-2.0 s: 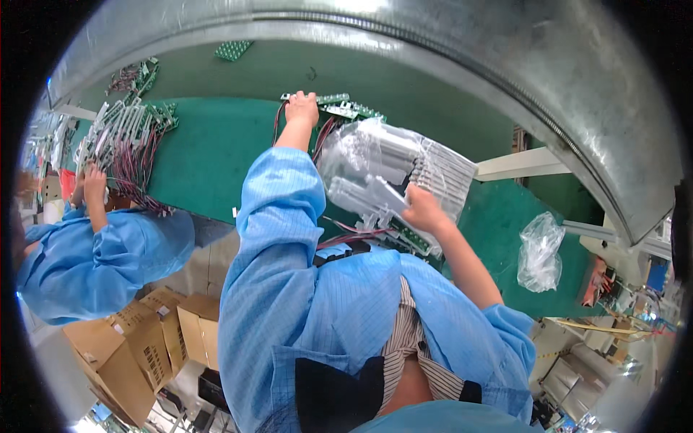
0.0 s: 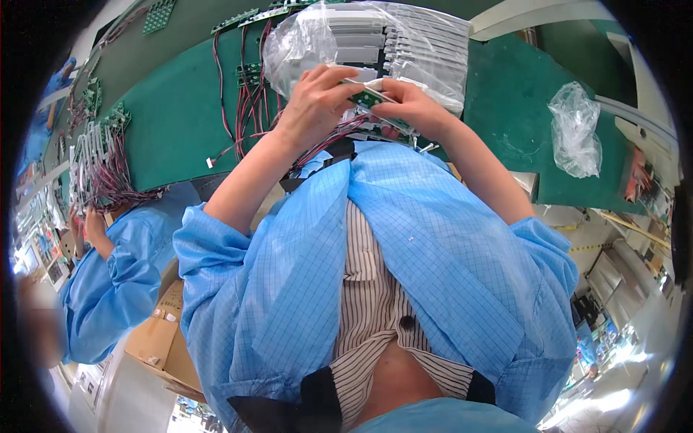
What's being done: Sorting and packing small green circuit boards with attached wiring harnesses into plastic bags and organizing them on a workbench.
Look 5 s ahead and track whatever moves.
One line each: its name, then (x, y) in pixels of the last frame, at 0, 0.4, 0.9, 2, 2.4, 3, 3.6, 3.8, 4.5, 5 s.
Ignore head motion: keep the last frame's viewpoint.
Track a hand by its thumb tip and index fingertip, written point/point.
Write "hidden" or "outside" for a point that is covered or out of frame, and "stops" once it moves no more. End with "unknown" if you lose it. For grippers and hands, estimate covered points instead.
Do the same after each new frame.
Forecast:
green circuit board with wires: (374, 102) (361, 95) (359, 101) (395, 113) (400, 115) (400, 115) (400, 115) hidden hidden hidden
gray plastic board housing: (381, 95) (364, 87) (364, 93) (393, 105) (402, 107) (402, 107) (402, 107) hidden hidden hidden
green circuit board with wires: hidden hidden hidden (233, 23) (235, 26) outside (405, 94) (398, 99) (399, 108) (377, 99)
gray plastic board housing: hidden hidden hidden hidden (352, 29) (354, 41) (393, 63) (396, 75) (402, 98) (383, 93)
left hand: (349, 106)/(362, 90) (339, 97)/(331, 76) (350, 105)/(343, 86) (198, 133)/(188, 133) (286, 11)/(286, 2) (246, 12)/outside (363, 82)/(377, 67) (359, 94)/(372, 79) (354, 99)/(375, 85) (352, 98)/(356, 63)
right hand: (374, 104)/(363, 98) (373, 110)/(368, 102) (368, 106)/(380, 108) (392, 118)/(398, 112) (364, 39)/(367, 26) (377, 56)/(380, 40) (404, 74)/(390, 72) (399, 64)/(379, 71) (378, 77)/(362, 85) (377, 103)/(364, 99)

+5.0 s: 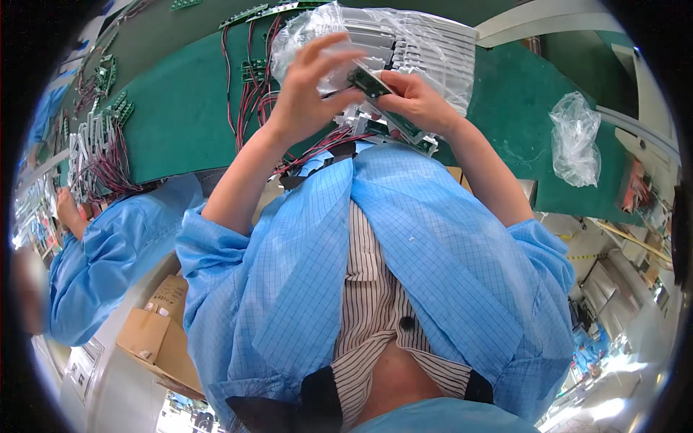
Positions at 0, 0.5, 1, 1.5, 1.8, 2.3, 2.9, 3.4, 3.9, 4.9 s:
green circuit board with wires: (381, 97) (373, 105) (355, 91) (391, 138) (408, 104) (393, 112) hidden hidden hidden hidden
gray plastic board housing: (387, 92) (371, 94) (357, 82) (387, 134) (409, 99) (395, 106) hidden hidden hidden hidden
green circuit board with wires: (244, 15) (244, 15) (244, 15) (244, 15) (244, 15) (244, 15) (244, 20) (198, 8) (352, 69) (385, 98)
gray plastic board housing: hidden hidden hidden hidden hidden hidden (355, 46) (352, 48) (387, 57) (390, 85)
left hand: (356, 96)/(361, 60) (350, 95)/(345, 76) (344, 88)/(337, 75) (287, 118)/(285, 130) (264, 160)/(258, 176) (192, 178)/(188, 175) (247, 31)/(242, 18) (210, 31)/(208, 28) (341, 78)/(340, 57) (350, 97)/(356, 76)
right hand: (380, 101)/(368, 98) (369, 101)/(367, 103) (357, 90)/(371, 92) (388, 141)/(392, 137) (413, 114)/(419, 112) (396, 141)/(409, 126) (379, 57)/(376, 41) (373, 58)/(380, 39) (401, 43)/(385, 48) (391, 72)/(371, 76)

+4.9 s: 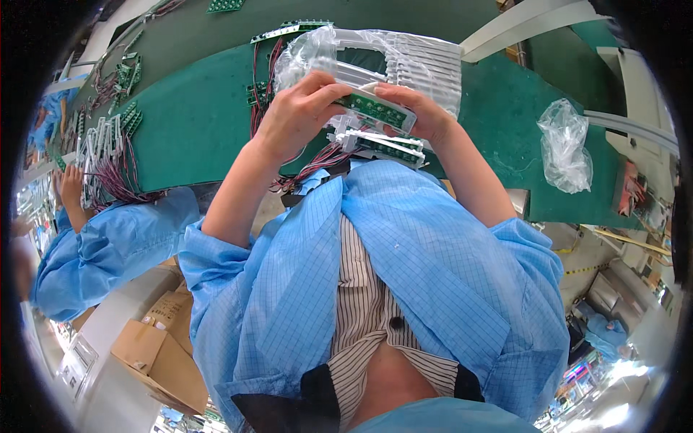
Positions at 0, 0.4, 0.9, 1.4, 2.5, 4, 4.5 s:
green circuit board with wires: (375, 109) (373, 112) (373, 116) (373, 115) (355, 106) hidden hidden
gray plastic board housing: (381, 101) (379, 103) (380, 107) (377, 105) (358, 96) hidden hidden
green circuit board with wires: (275, 32) (275, 32) (275, 32) (275, 32) (275, 32) (278, 34) (268, 46)
gray plastic board housing: hidden hidden hidden hidden hidden (355, 72) (378, 60)
left hand: (345, 112)/(349, 91) (338, 117)/(346, 96) (337, 120)/(348, 98) (340, 119)/(348, 98) (347, 110)/(343, 97) (285, 43)/(275, 30) (267, 51)/(267, 47)
right hand: (382, 89)/(364, 94) (380, 91)/(360, 94) (379, 98)/(360, 100) (372, 98)/(357, 100) (363, 113)/(374, 114) (371, 84)/(375, 71) (392, 74)/(390, 59)

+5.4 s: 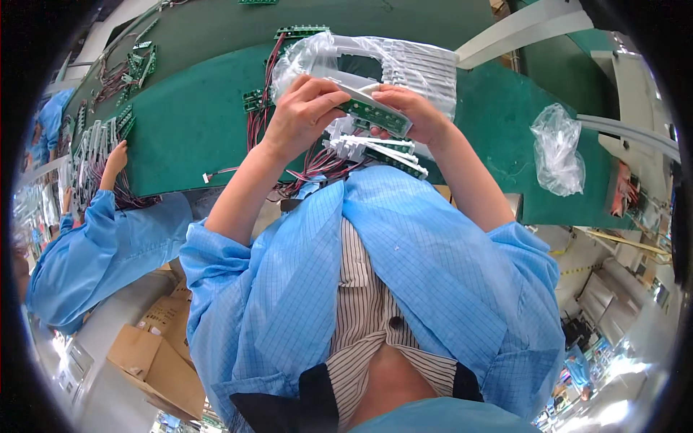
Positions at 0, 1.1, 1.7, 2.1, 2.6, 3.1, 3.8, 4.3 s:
green circuit board with wires: (372, 115) (371, 118) (356, 113) (353, 113) (348, 106) (348, 108) (356, 132) (346, 127)
gray plastic board housing: (375, 104) (373, 109) (358, 107) (350, 104) (344, 99) (344, 101) (359, 128) (369, 127)
left hand: (341, 114)/(347, 98) (336, 116)/(343, 102) (320, 106)/(317, 82) (336, 113)/(331, 98) (331, 110)/(324, 102) (333, 114)/(328, 105) (326, 121)/(323, 130) (315, 114)/(318, 124)
right hand: (377, 94)/(361, 98) (363, 101)/(355, 103) (361, 120)/(351, 106) (349, 119)/(357, 123) (345, 110)/(355, 110) (345, 114)/(353, 117) (341, 114)/(338, 123) (357, 107)/(349, 118)

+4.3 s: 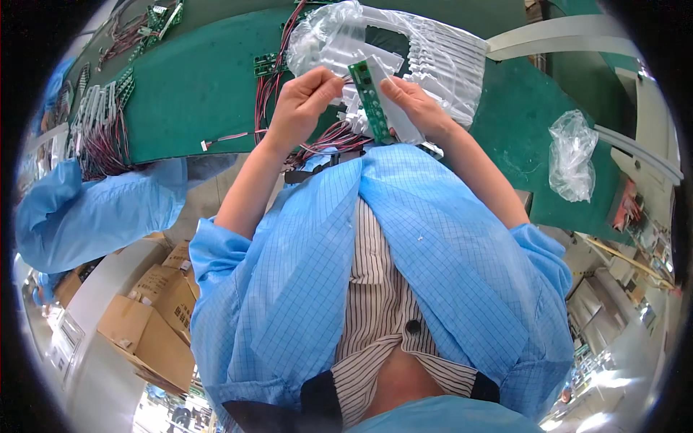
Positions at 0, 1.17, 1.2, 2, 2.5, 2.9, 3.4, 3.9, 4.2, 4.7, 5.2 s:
green circuit board with wires: (370, 102) (384, 105) (385, 106) (391, 106) (390, 106) (392, 107) (394, 103) (385, 105) (378, 103) (375, 85) (352, 80)
gray plastic board housing: (394, 105) (393, 94) (393, 95) (396, 96) (396, 96) (397, 98) (399, 99) (383, 97) (378, 94) (370, 75) (354, 72)
left hand: (340, 84)/(341, 95) (344, 97)/(361, 84) (347, 96)/(364, 83) (351, 98)/(367, 86) (348, 96)/(365, 85) (348, 93)/(365, 83) (354, 92)/(371, 42) (352, 78)/(348, 66) (354, 82)/(349, 74) (354, 85)/(353, 77) (344, 83)/(343, 79)
right hand: (385, 82)/(372, 93) (389, 71)/(373, 84) (387, 71)/(370, 84) (378, 75)/(361, 90) (375, 75)/(358, 88) (370, 73)/(355, 89) (375, 78)/(363, 82) (370, 93)/(357, 93) (367, 90)/(363, 93) (372, 85)/(383, 88) (348, 90)/(356, 86)

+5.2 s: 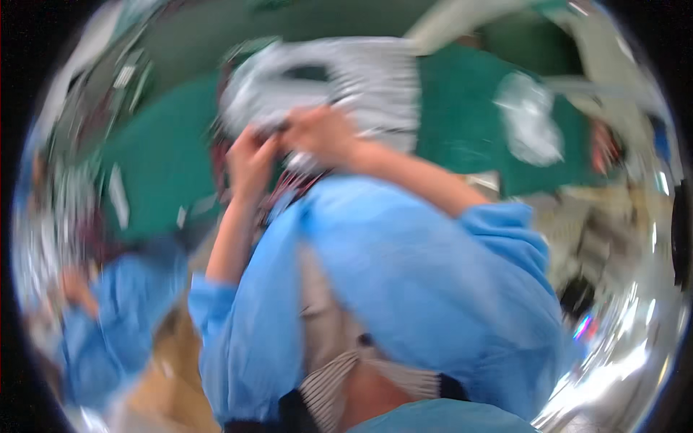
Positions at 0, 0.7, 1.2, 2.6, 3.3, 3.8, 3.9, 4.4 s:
gray plastic board housing: (284, 122) (305, 152) (296, 147) hidden hidden hidden hidden hidden
green circuit board with wires: hidden hidden hidden (230, 66) (250, 55) (231, 65) (206, 79) (294, 80)
gray plastic board housing: hidden hidden hidden (288, 99) (340, 103) (349, 113) (347, 114) (322, 101)
left hand: (277, 136)/(276, 132) (190, 147)/(191, 141) (182, 128)/(180, 113) (218, 101)/(212, 88) (237, 68)/(229, 54) (217, 80)/(211, 76) (200, 96)/(193, 93) (272, 98)/(274, 81)
right hand: (284, 141)/(290, 134) (307, 156)/(309, 126) (303, 160)/(292, 140) (302, 112)/(302, 96) (354, 94)/(341, 102) (359, 106)/(350, 114) (356, 106)/(346, 113) (332, 88)/(314, 99)

